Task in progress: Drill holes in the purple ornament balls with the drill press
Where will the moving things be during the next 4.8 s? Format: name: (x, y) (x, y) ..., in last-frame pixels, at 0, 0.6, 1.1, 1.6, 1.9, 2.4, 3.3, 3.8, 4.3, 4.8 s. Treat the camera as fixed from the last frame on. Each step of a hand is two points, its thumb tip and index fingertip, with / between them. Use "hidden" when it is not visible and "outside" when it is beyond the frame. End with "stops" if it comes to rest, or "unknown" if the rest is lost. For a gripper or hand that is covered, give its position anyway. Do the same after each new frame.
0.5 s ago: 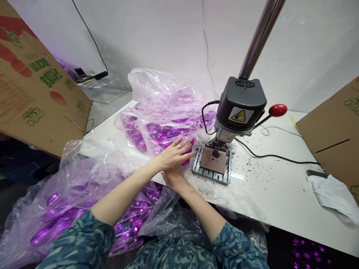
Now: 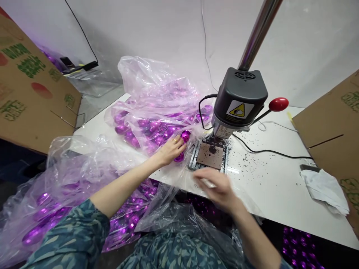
shiny purple ornament ball: hidden (189, 144) (202, 152) (201, 149) (202, 149) (208, 151) (211, 153) stops
drill press lever with red knob: (278, 105) (275, 104) (267, 107) (267, 109) (267, 110) (267, 110) (264, 128) (255, 144) (251, 147) (256, 142)
left hand: (177, 148)/(185, 145) (191, 146)/(193, 139) (201, 147)/(201, 147) (203, 147)/(197, 143) (202, 146)/(198, 144) (211, 156)/(207, 145) (212, 159)/(209, 148) stops
right hand: (194, 180)/(190, 178) (283, 79)/(277, 95) (279, 65)/(271, 100) (291, 74)/(270, 104) (294, 76)/(270, 104) (289, 78)/(268, 104) (291, 111)/(286, 92) (270, 138)/(257, 157) (256, 151)/(251, 164) (266, 132)/(254, 152)

